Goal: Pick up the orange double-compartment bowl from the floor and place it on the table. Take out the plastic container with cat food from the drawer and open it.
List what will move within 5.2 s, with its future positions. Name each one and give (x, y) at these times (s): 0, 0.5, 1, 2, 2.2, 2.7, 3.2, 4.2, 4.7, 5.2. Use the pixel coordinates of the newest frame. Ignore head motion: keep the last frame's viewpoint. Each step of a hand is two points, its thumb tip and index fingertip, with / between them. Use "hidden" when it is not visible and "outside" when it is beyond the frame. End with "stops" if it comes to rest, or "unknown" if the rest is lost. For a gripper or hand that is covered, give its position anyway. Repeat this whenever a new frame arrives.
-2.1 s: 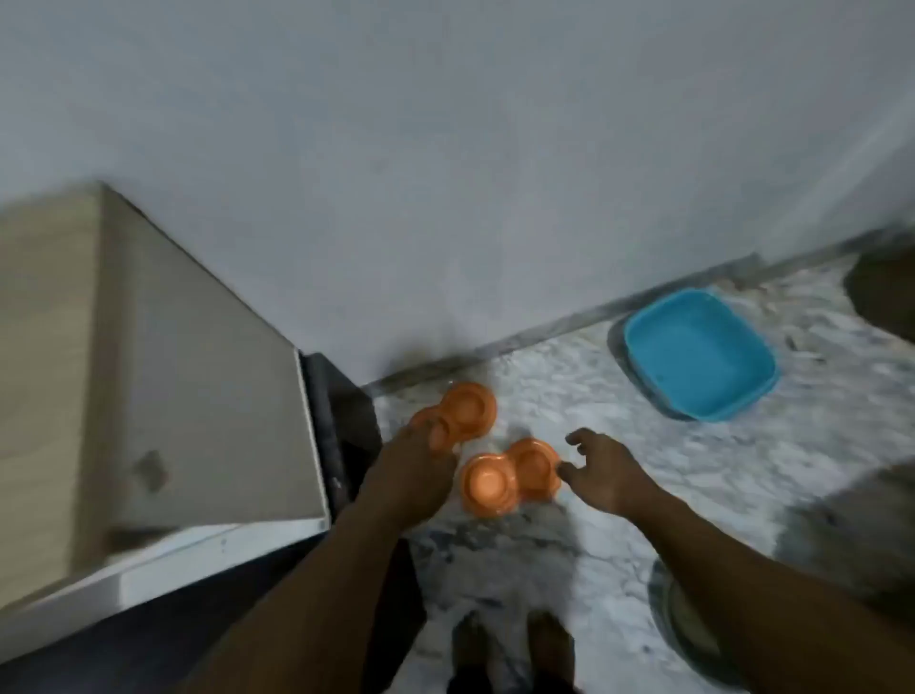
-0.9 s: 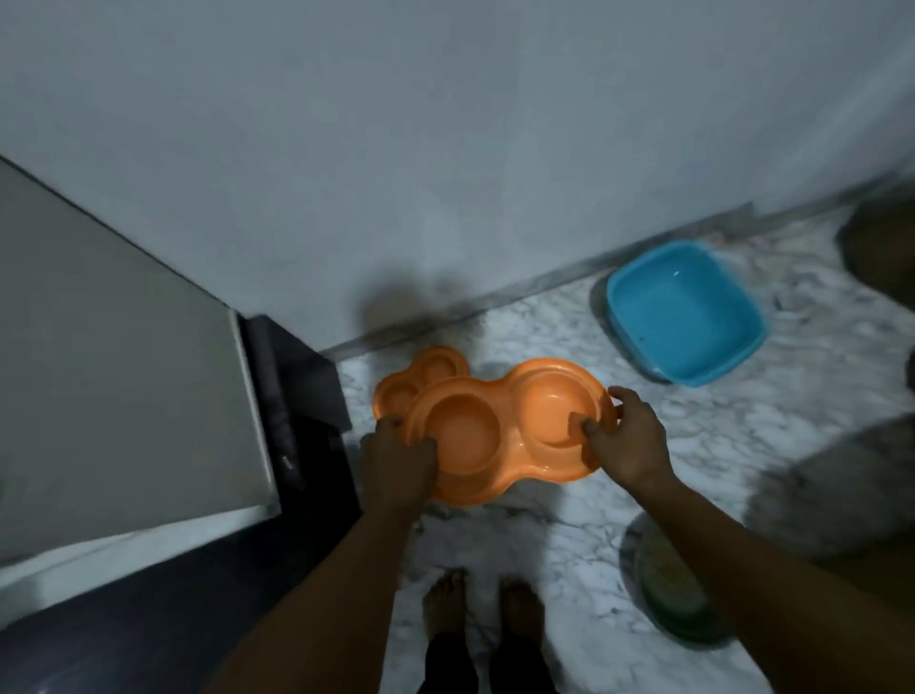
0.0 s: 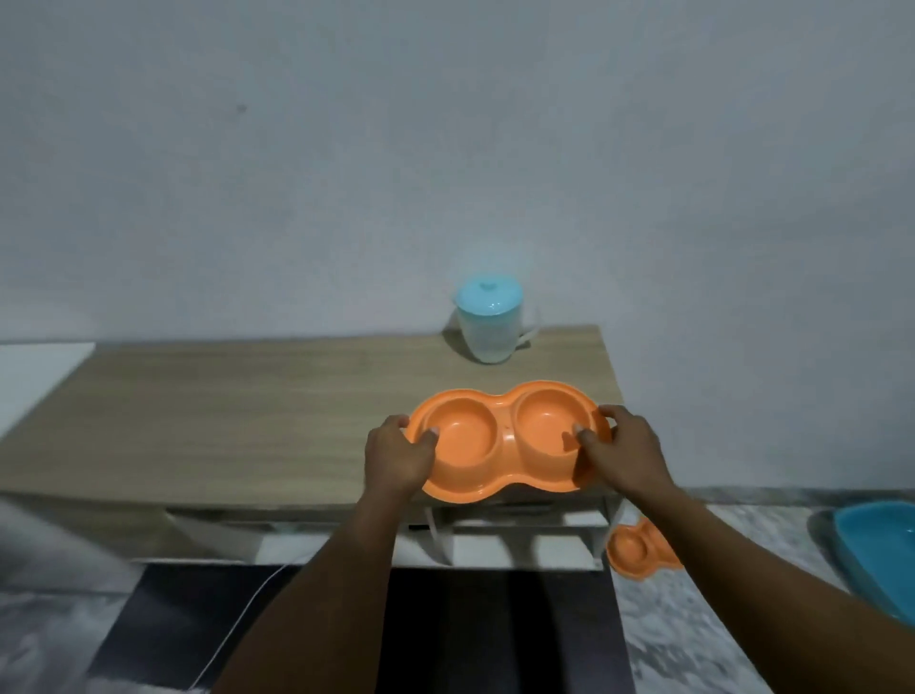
orange double pet bowl: (508, 441) (444, 409) stops
clear plastic cat food container: hidden hidden hidden (516, 508) (516, 508) (523, 513) (519, 512) (242, 523) (273, 421) (283, 422)
clear clip lid with blue seal: hidden hidden hidden hidden hidden hidden (520, 500) (238, 504) (275, 411) (289, 416)
left hand: (432, 426)/(407, 417) (384, 406)/(369, 398) (384, 404)/(369, 403) (489, 580)/(475, 548) (504, 552)/(482, 525) (493, 504)/(477, 501) (490, 523)/(484, 516) (209, 536)/(199, 533) (250, 433)/(242, 433) (256, 424)/(252, 425)
right hand: (573, 426)/(597, 411) (495, 398)/(521, 387) (489, 399)/(522, 394) (569, 573)/(584, 560) (574, 551)/(585, 537) (557, 506)/(557, 515) (550, 514)/(554, 508) (299, 508)/(312, 488) (320, 422)/(328, 410) (336, 418)/(344, 427)

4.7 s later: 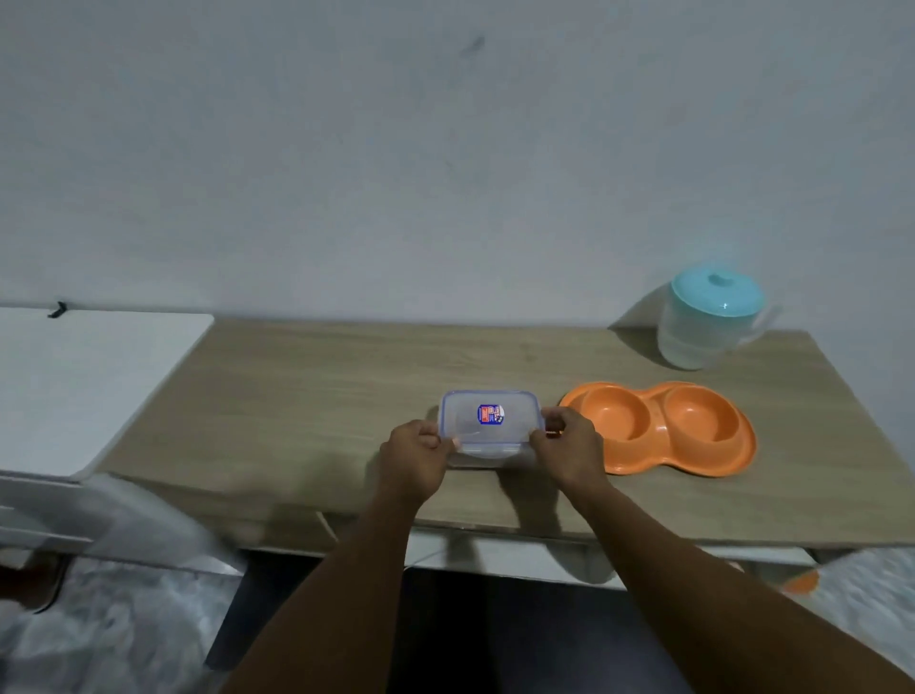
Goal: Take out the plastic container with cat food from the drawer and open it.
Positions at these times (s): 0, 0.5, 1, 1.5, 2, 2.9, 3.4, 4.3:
clear plastic cat food container: (490, 431) (484, 429) (478, 425) (466, 427) (466, 432) (455, 423) stops
clear clip lid with blue seal: (490, 418) (488, 424) (487, 422) (474, 425) (474, 431) (397, 336) (362, 427) (364, 435)
left hand: (459, 442)/(444, 440) (448, 428)/(443, 428) (450, 432)/(441, 408) (451, 428)/(443, 440) (458, 444)/(456, 447) (346, 337)/(357, 346) (320, 420)/(314, 434) (415, 404)/(412, 420)
right hand: (539, 434)/(540, 419) (533, 426)/(538, 436) (525, 416)/(534, 421) (499, 395)/(519, 401) (486, 389)/(502, 401) (446, 336)/(431, 338) (395, 417)/(404, 408) (487, 387)/(493, 407)

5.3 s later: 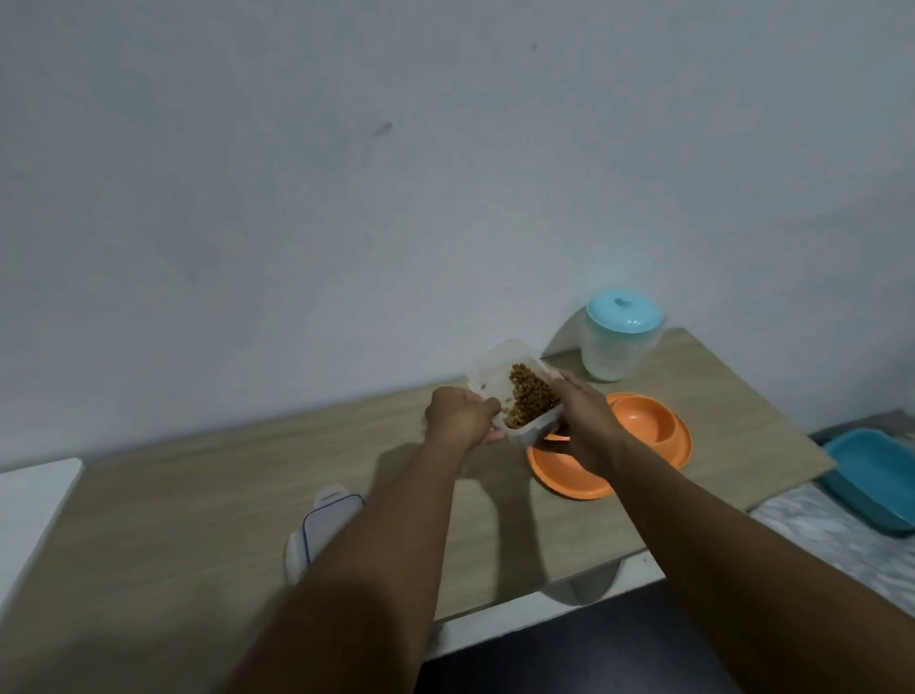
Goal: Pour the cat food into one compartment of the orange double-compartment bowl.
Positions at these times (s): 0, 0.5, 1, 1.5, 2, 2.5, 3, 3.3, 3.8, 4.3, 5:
clear plastic cat food container: (518, 393) (652, 401) (642, 402) (626, 398) (619, 399) (620, 398) (623, 401) (625, 401) (624, 400) (623, 402) (615, 400)
left hand: (496, 410)/(492, 411) (591, 478)/(559, 435) (609, 474)/(562, 425) (602, 477)/(555, 426) (597, 474)/(556, 426) (600, 473)/(556, 427) (599, 472)/(557, 428) (598, 472)/(556, 427) (599, 473)/(558, 428) (600, 473)/(560, 428) (597, 462)/(560, 423)
right hand: (548, 374)/(534, 375) (680, 368)/(667, 384) (647, 361)/(644, 367) (618, 361)/(619, 362) (607, 364)/(610, 360) (607, 365)/(610, 361) (608, 368)/(611, 362) (609, 368)/(614, 362) (609, 369)/(612, 363) (607, 371)/(611, 364) (644, 369)/(632, 381)

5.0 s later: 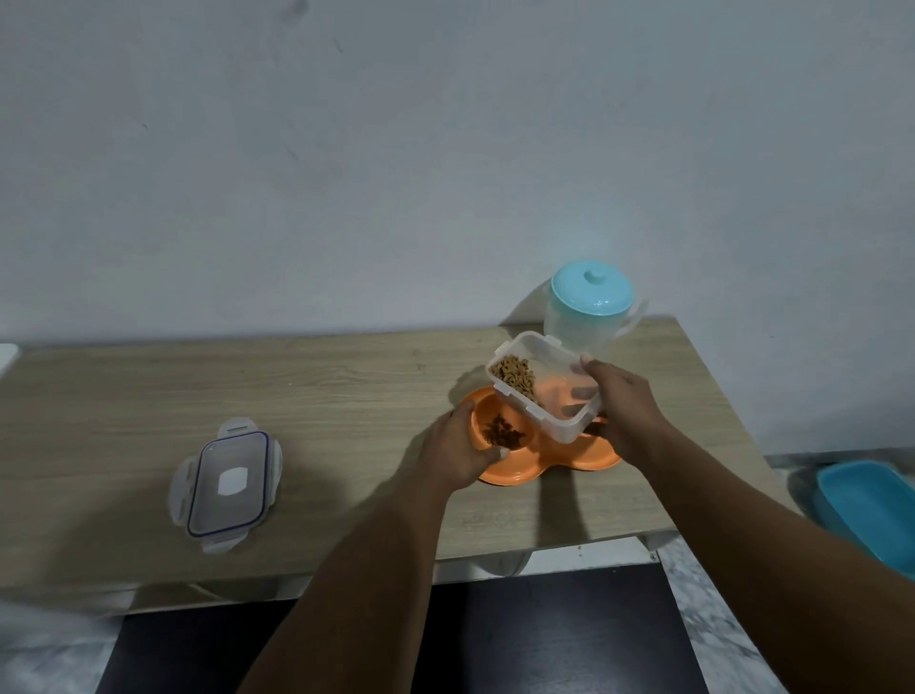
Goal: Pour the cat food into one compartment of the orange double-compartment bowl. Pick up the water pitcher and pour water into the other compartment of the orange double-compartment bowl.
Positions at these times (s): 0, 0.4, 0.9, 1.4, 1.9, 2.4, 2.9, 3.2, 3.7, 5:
clear plastic cat food container: (545, 386) (472, 382) (346, 426) (323, 453) stops
water pitcher with blue lid: (588, 308) (588, 308) (588, 308) (588, 308) (588, 308) (588, 308) (589, 308) (586, 306) (624, 326) (667, 307)
left hand: (506, 450)/(483, 400) (433, 377)/(439, 389) (310, 421)/(314, 417) (288, 453)/(291, 455) (374, 387)/(370, 372) (594, 457)/(563, 383) (586, 450)/(554, 397) (579, 449)/(538, 387) (593, 456)/(553, 384) (589, 456)/(551, 383)
right hand: (582, 358)/(571, 369) (506, 379)/(496, 378) (377, 425)/(370, 431) (349, 465)/(353, 458) (471, 377)/(471, 387) (655, 332)/(646, 351) (644, 267)/(612, 293) (630, 265)/(602, 285) (660, 280)/(638, 289) (703, 248)/(674, 261)

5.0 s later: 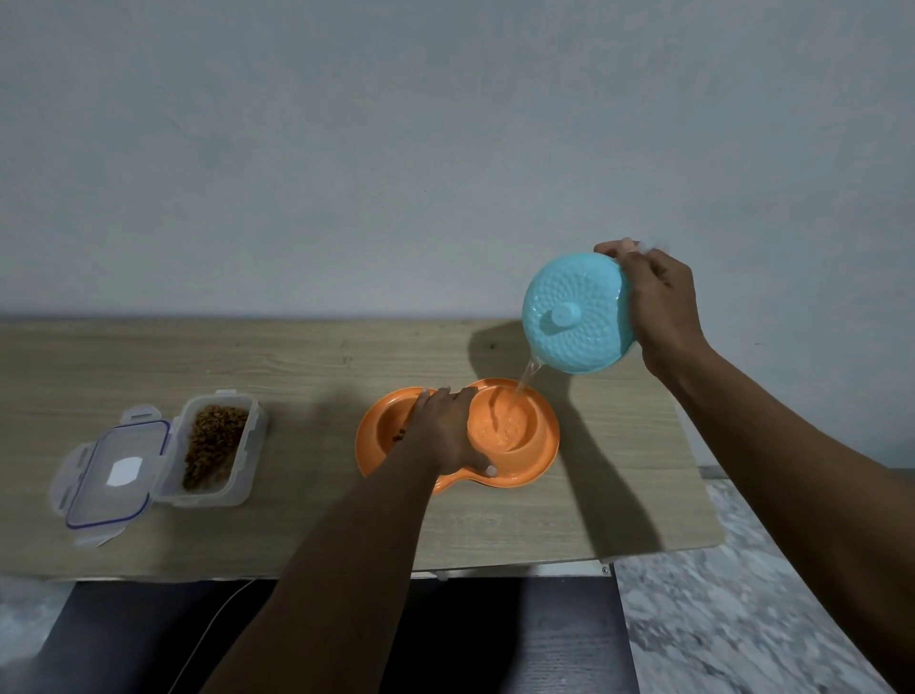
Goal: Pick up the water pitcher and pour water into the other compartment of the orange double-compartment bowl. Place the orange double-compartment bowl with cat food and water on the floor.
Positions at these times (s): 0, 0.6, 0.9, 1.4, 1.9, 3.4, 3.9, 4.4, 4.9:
orange double pet bowl: (457, 435) (457, 435) (457, 435) (457, 435) (457, 435) (481, 436) (721, 603) outside outside
water pitcher with blue lid: (583, 313) (565, 338) (571, 351) (574, 324) (563, 316) (555, 320) stops
left hand: (501, 471)/(478, 386) (501, 473)/(480, 387) (502, 473)/(480, 386) (501, 472)/(480, 388) (500, 472)/(479, 389) (358, 443)/(363, 445) (527, 557)/(536, 556) outside outside
right hand: (627, 245)/(597, 259) (606, 276)/(579, 288) (616, 303)/(596, 307) (619, 296)/(612, 299) (608, 290)/(591, 292) (595, 426)/(598, 427) outside outside outside

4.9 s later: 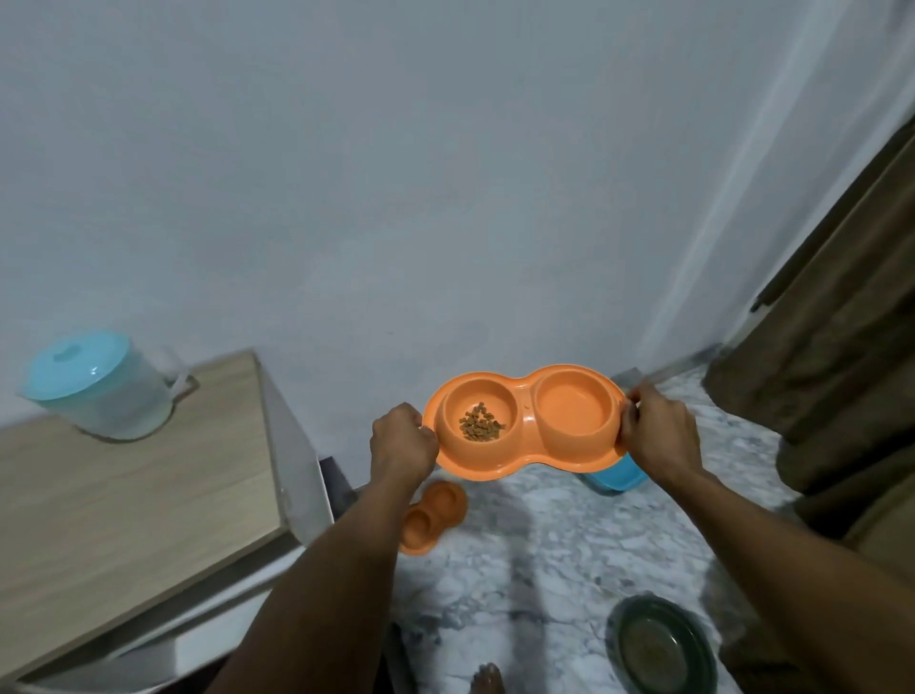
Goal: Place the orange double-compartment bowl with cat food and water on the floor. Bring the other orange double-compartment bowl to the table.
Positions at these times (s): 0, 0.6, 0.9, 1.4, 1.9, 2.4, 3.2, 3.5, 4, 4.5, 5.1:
orange double pet bowl: (526, 421) (515, 396) (511, 432) (507, 464) stops
orange double pet bowl: (430, 517) (430, 517) (430, 517) (430, 517) (430, 517) (430, 517) (433, 515) (432, 497) (437, 455) (361, 512) outside
left hand: (416, 431)/(424, 429) (455, 410)/(457, 409) (468, 446)/(468, 445) (471, 475)/(470, 473) (472, 481)/(472, 482) (444, 480)/(439, 474) (399, 540)/(400, 539) (396, 525)/(395, 521) (368, 497)/(371, 493) (217, 615)/(235, 596) outside
right hand: (629, 404)/(629, 412) (573, 381)/(575, 386) (554, 416)/(556, 417) (543, 455)/(543, 454) (542, 464)/(541, 459) (502, 436)/(504, 433) (465, 494)/(464, 490) (471, 479)/(468, 475) (508, 431)/(506, 425) (472, 450)/(476, 449) (90, 581)/(100, 580)

